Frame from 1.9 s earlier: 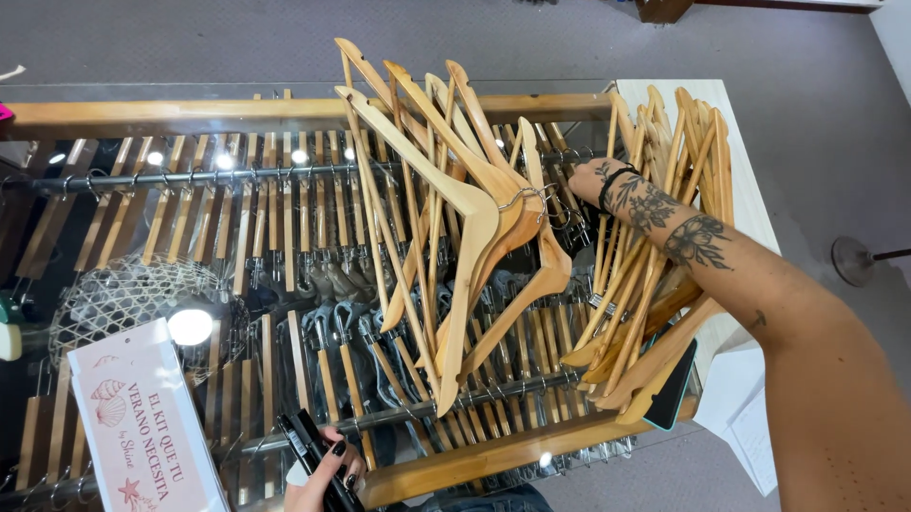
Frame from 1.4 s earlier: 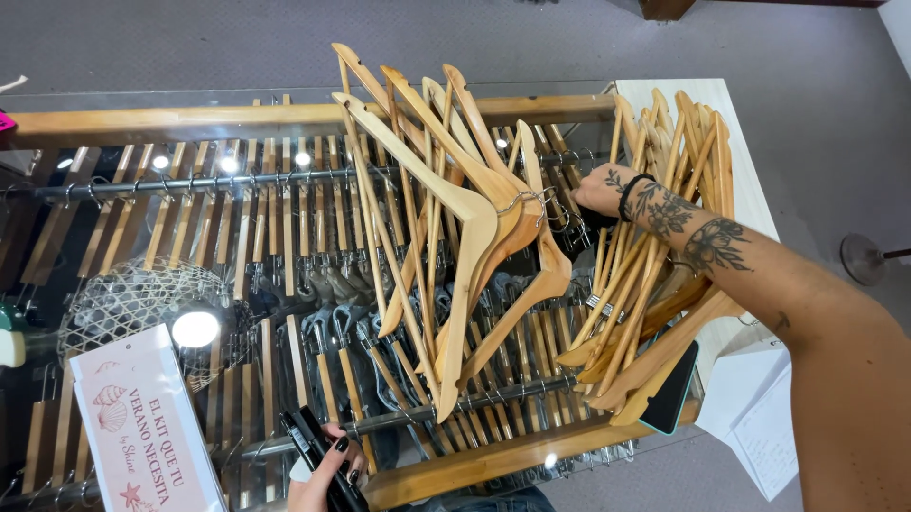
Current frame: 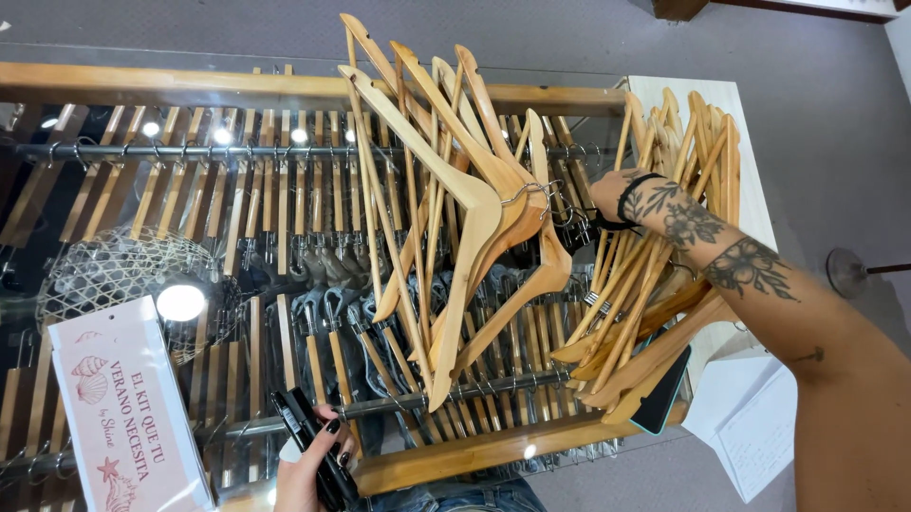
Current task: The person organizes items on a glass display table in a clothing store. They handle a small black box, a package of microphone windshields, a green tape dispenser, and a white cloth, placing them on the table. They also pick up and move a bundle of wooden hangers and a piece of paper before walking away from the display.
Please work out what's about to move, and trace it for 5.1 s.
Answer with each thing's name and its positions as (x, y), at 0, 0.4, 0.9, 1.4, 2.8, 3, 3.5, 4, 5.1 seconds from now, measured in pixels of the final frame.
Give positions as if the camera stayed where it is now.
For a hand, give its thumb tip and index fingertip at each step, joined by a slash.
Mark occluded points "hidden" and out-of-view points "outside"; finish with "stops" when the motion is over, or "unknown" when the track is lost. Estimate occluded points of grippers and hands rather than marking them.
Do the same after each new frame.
black markers: (313, 445) (318, 445) (320, 440) (318, 441) (686, 429) (674, 384) (645, 335) (643, 346) (657, 384)
bundle of black cord: (608, 222) (603, 223) (595, 234) (593, 241) (569, 186) (573, 178) (653, 128) (838, 283) (817, 420)
pile of wooden hangers: (662, 267) (662, 267) (662, 266) (660, 270) (671, 257) (666, 260) (688, 268) (683, 286) (662, 287)
left hand: (335, 422)/(333, 416) (338, 419)/(336, 413) (340, 415)/(338, 409) (337, 415)/(335, 409) (673, 451)/(691, 405) (663, 410)/(681, 346) (651, 363)/(644, 294) (647, 372)/(640, 308) (667, 412)/(669, 366)
right hand: (613, 203)/(623, 212) (607, 199)/(579, 204) (598, 207)/(597, 211) (604, 219)/(608, 224) (598, 179)/(570, 176) (596, 173)/(571, 165) (655, 103)/(649, 102) (801, 265)/(807, 235) (820, 409)/(836, 401)

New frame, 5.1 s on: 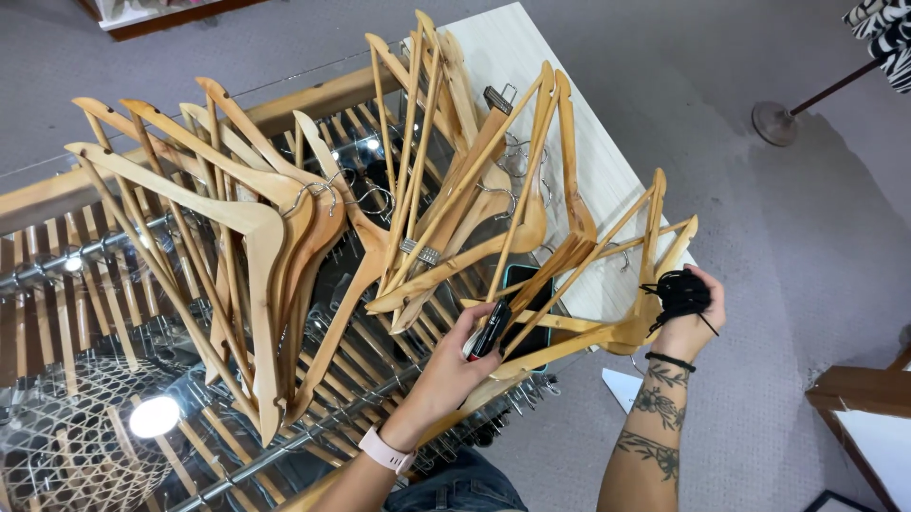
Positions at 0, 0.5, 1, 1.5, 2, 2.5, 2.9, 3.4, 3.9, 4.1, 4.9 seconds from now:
black markers: (488, 330) (438, 358) outside outside outside outside outside outside outside outside (664, 461)
bundle of black cord: (680, 294) (593, 291) (310, 511) outside outside outside outside outside outside outside (671, 465)
pile of wooden hangers: (498, 228) (466, 203) stops
left hand: (501, 354)/(498, 307) (460, 367)/(470, 350) outside/(309, 511) outside outside outside outside outside outside outside (669, 472)/(664, 467)
right hand: (680, 283)/(689, 269) (577, 271)/(588, 269) outside/(270, 484) outside outside outside outside outside outside outside outside

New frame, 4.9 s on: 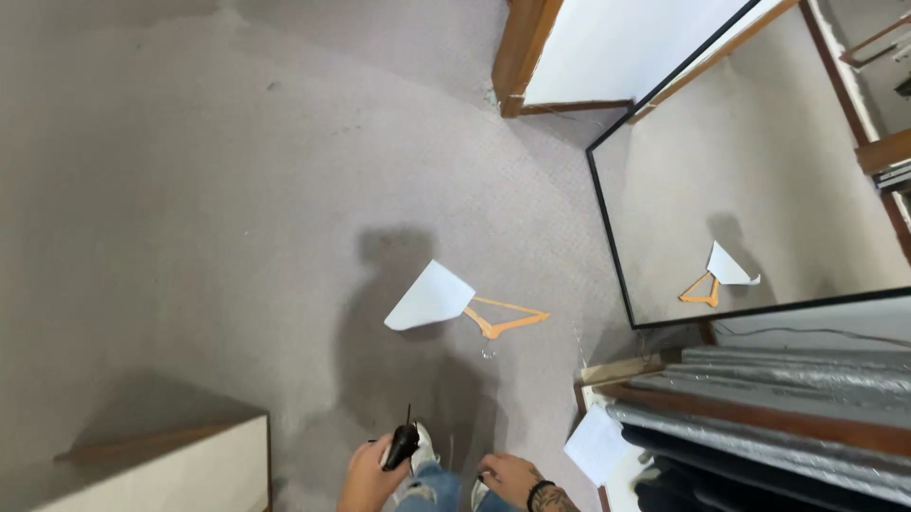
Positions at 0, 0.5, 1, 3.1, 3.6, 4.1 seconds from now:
black markers: (396, 449) (441, 351) (441, 337) hidden outside outside
bundle of black cord: (406, 441) (432, 345) (434, 332) outside outside outside
printed sheet of paper: (431, 297) (431, 297) (428, 297) outside outside outside
handwritten sheet of paper: (598, 444) (598, 444) (598, 444) hidden hidden outside
left hand: (408, 454)/(406, 451) (426, 349)/(427, 351) (429, 332)/(429, 338) outside outside outside
right hand: (481, 470)/(480, 469) (515, 364)/(519, 361) (503, 332)/(505, 330) unknown

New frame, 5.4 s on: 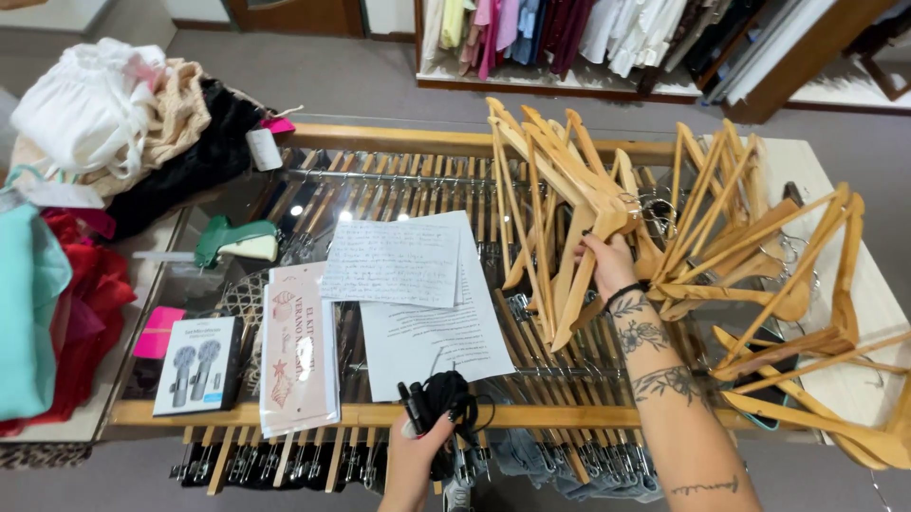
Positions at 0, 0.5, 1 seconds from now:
black markers: (416, 407) (473, 389) outside
bundle of black cord: (451, 401) (512, 392) outside
left hand: (453, 412)/(452, 411) (515, 402)/(504, 409) outside
right hand: (586, 234)/(592, 232) (625, 300)/(650, 266) outside

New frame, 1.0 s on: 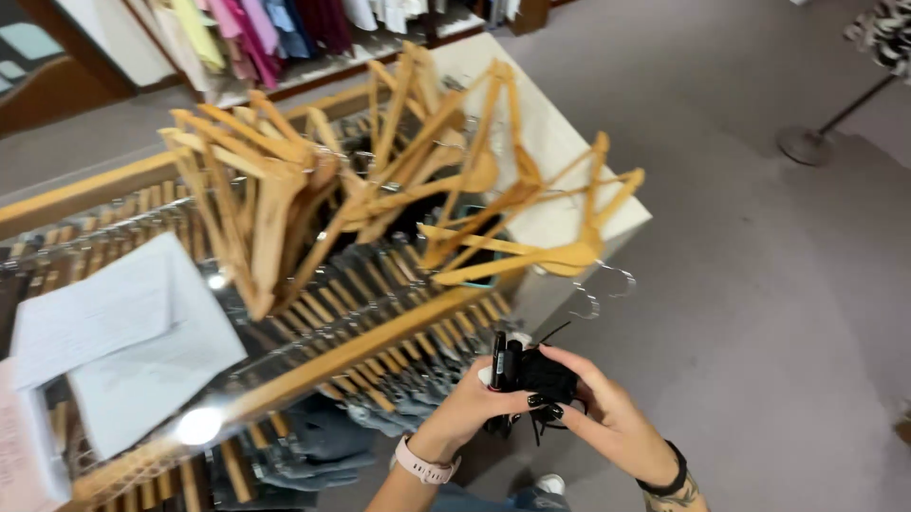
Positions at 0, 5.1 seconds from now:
black markers: (503, 373) outside
left hand: (543, 393)/(529, 400) outside
right hand: (553, 403)/(542, 350) outside

